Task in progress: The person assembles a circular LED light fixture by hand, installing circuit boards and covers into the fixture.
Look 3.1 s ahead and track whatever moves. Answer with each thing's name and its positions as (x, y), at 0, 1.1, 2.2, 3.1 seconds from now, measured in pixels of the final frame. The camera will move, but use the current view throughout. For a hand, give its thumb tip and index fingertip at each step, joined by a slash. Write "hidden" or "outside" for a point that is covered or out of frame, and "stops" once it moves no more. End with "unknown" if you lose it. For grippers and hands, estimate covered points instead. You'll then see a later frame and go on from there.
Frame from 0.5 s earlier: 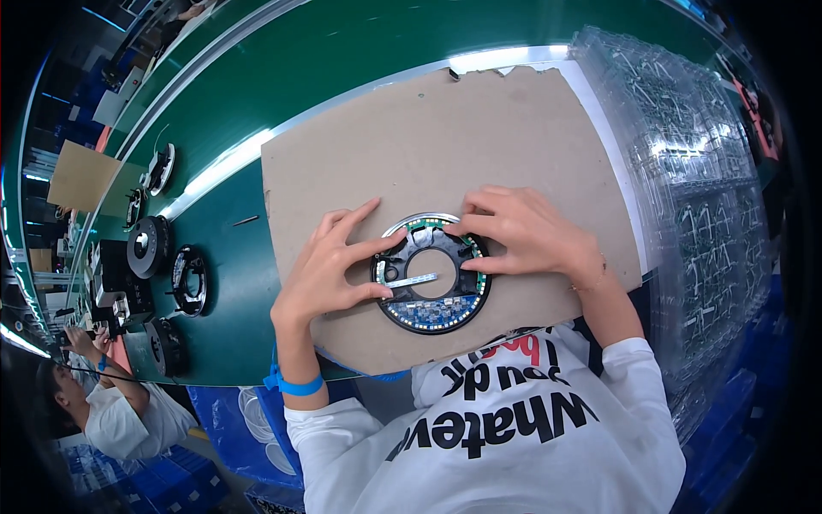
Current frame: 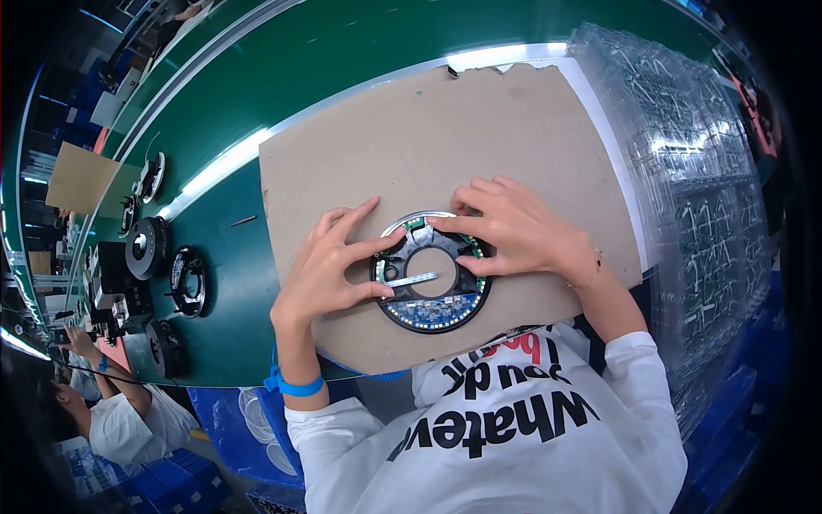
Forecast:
round black LED fixture with circuit boards: (432, 272) (446, 262) (449, 233) (447, 228)
left hand: (391, 304)/(396, 234) (400, 278)/(414, 227) (407, 245)/(416, 197) (420, 240)/(413, 200)
right hand: (469, 262)/(439, 222) (478, 272)/(450, 215) (483, 231)/(489, 201) (485, 212)/(466, 188)

